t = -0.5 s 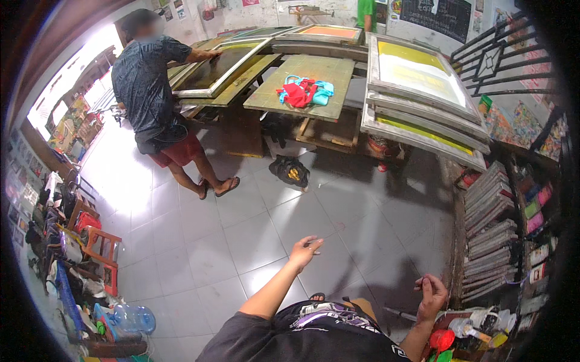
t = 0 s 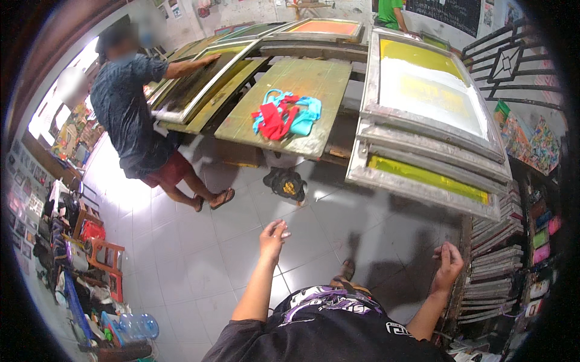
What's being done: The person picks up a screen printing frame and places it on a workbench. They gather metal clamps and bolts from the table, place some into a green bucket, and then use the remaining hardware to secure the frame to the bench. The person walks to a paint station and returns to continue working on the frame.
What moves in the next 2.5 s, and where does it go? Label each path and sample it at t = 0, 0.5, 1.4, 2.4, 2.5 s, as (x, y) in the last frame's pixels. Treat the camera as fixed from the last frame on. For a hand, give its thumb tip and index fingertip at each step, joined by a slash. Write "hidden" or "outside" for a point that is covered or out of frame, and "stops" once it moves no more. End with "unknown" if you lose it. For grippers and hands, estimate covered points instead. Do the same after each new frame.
left hand: (285, 223)/(282, 221) (337, 165)/(332, 153) (343, 162)/(342, 138) (398, 300)/(409, 272) (398, 309)/(411, 284)
right hand: (446, 248)/(443, 245) (453, 208)/(454, 204) (438, 239)/(442, 237) outside outside

